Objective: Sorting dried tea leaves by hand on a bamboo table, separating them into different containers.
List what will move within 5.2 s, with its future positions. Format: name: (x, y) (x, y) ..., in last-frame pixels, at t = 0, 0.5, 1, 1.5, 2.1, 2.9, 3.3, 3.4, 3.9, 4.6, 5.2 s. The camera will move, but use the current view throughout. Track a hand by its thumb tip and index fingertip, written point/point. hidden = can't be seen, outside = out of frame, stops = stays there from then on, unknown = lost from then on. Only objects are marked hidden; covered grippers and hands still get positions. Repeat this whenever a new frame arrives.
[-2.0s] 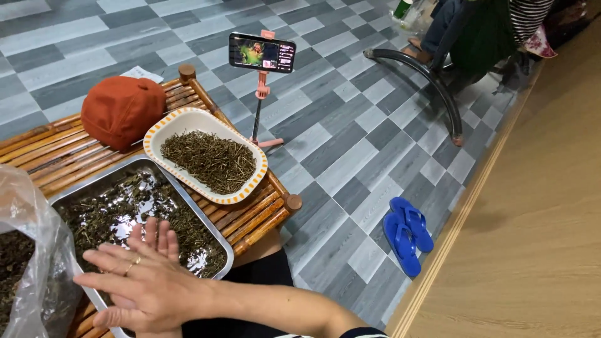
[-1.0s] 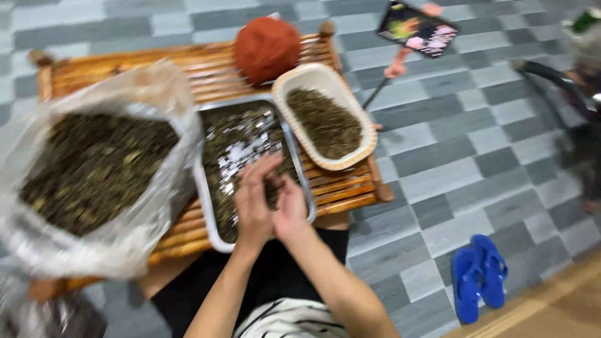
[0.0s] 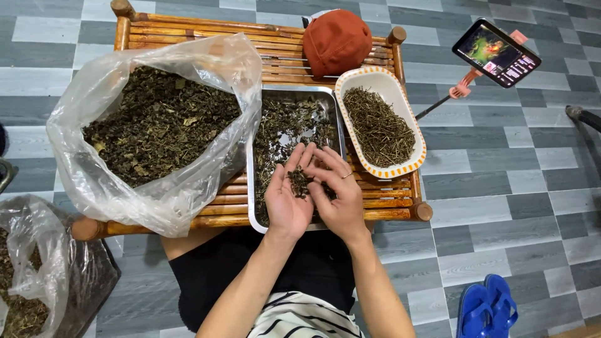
small clump of dried tea leaves: (300, 182) hidden hidden hidden hidden (298, 184) (306, 194) (305, 192) (310, 192) (308, 192) (303, 184)
left hand: (277, 165)/(299, 144) (287, 163)/(298, 144) (281, 166)/(295, 150) (263, 162)/(268, 159) (288, 143)/(288, 160) (291, 166)/(295, 164) (301, 172)/(313, 158) (297, 172)/(311, 155) (284, 173)/(308, 149) (282, 177)/(306, 152) (278, 177)/(299, 150)
right hand: (309, 180)/(304, 168) (288, 186)/(293, 182) (291, 175)/(296, 177) (307, 182)/(307, 179) (355, 166)/(358, 165) (385, 128)/(384, 130) (391, 142)/(387, 141) (393, 146)/(390, 135) (315, 205)/(313, 198) (321, 193)/(318, 187) (298, 205)/(302, 198)

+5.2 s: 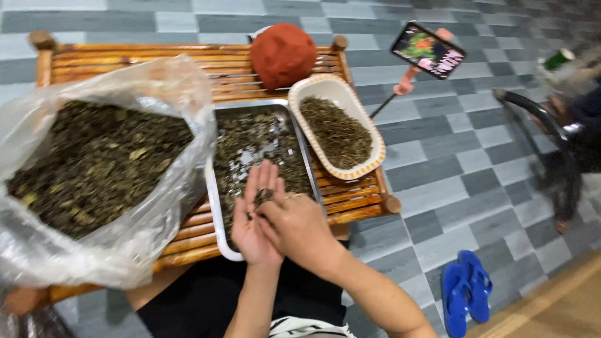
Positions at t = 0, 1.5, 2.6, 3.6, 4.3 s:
small clump of dried tea leaves: (263, 198) (271, 212) (270, 213) (255, 209) (252, 197)
left hand: (234, 195)/(254, 164) (245, 193)/(264, 167) (246, 195)/(265, 170) (251, 190)/(253, 174) (234, 180)/(239, 177)
right hand: (261, 221)/(264, 213) (349, 149)/(346, 149) (291, 203)/(292, 200) (285, 176)/(286, 180) (318, 153)/(323, 150)

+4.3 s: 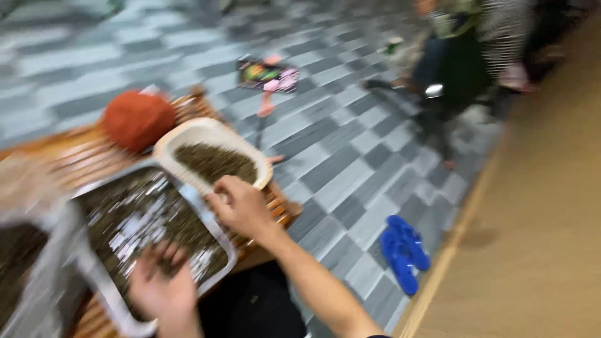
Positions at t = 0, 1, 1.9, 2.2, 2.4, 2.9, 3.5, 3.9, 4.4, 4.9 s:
small clump of dried tea leaves: (167, 268) (183, 261) hidden hidden hidden hidden hidden hidden hidden hidden
larger handful of dried tea leaves and stems: hidden hidden hidden hidden hidden (141, 242) (150, 264) (155, 275) (162, 265) (163, 267)
left hand: (141, 258)/(146, 254) (159, 263)/(168, 230) outside (18, 302)/outside (115, 273)/(79, 241) (142, 250)/(124, 228) (124, 266)/(142, 248) (131, 268)/(145, 248) (142, 270)/(151, 259) (131, 267)/(146, 248)
right hand: (212, 200)/(217, 195) (196, 243)/(187, 232) (161, 291)/(148, 227) (139, 267)/(132, 218) (126, 262)/(108, 215) (147, 245)/(150, 229) (141, 271)/(136, 273) (148, 276)/(136, 268) (147, 257)/(138, 249) (146, 216)/(135, 235)

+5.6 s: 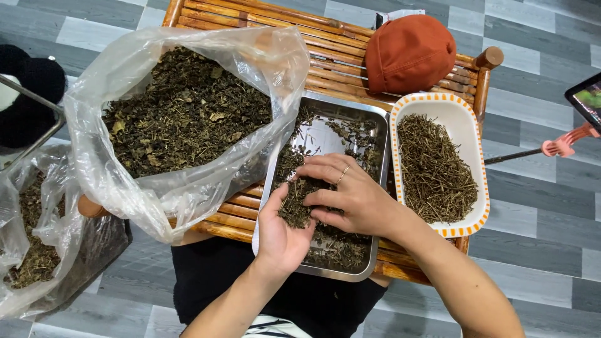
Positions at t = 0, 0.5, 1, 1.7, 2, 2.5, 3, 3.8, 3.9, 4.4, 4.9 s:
larger handful of dried tea leaves and stems: (300, 202) (309, 204) (318, 208) (312, 217) (312, 216) (317, 211) (317, 217) (322, 220) (322, 220) (314, 210) (312, 212)
left hand: (280, 186)/(298, 177) (290, 187)/(311, 173) (301, 194)/(325, 174) (299, 197)/(314, 188) (298, 197)/(314, 188) (300, 192)/(323, 178) (301, 195)/(321, 180) (307, 203)/(327, 192) (307, 203)/(330, 189) (294, 193)/(318, 173) (294, 195)/(317, 176)
right hand: (311, 211)/(307, 205) (345, 187)/(339, 193) (438, 118)/(430, 113) (320, 210)/(313, 200) (323, 202)/(326, 205) (433, 151)/(429, 135) (329, 208)/(322, 193) (336, 197)/(330, 192) (339, 195)/(336, 189) (411, 151)/(410, 146) (328, 211)/(326, 208)

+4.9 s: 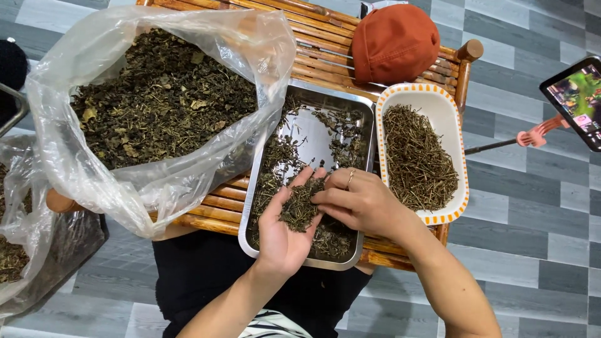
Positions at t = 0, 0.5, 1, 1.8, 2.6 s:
left hand: (283, 187)/(306, 168) (293, 191)/(313, 173) (296, 192)/(315, 174) (286, 189)/(309, 169) (289, 191)/(309, 171)
right hand: (319, 204)/(316, 201) (327, 190)/(328, 192) (369, 164)/(368, 172) (305, 223)/(305, 218) (326, 193)/(328, 194)

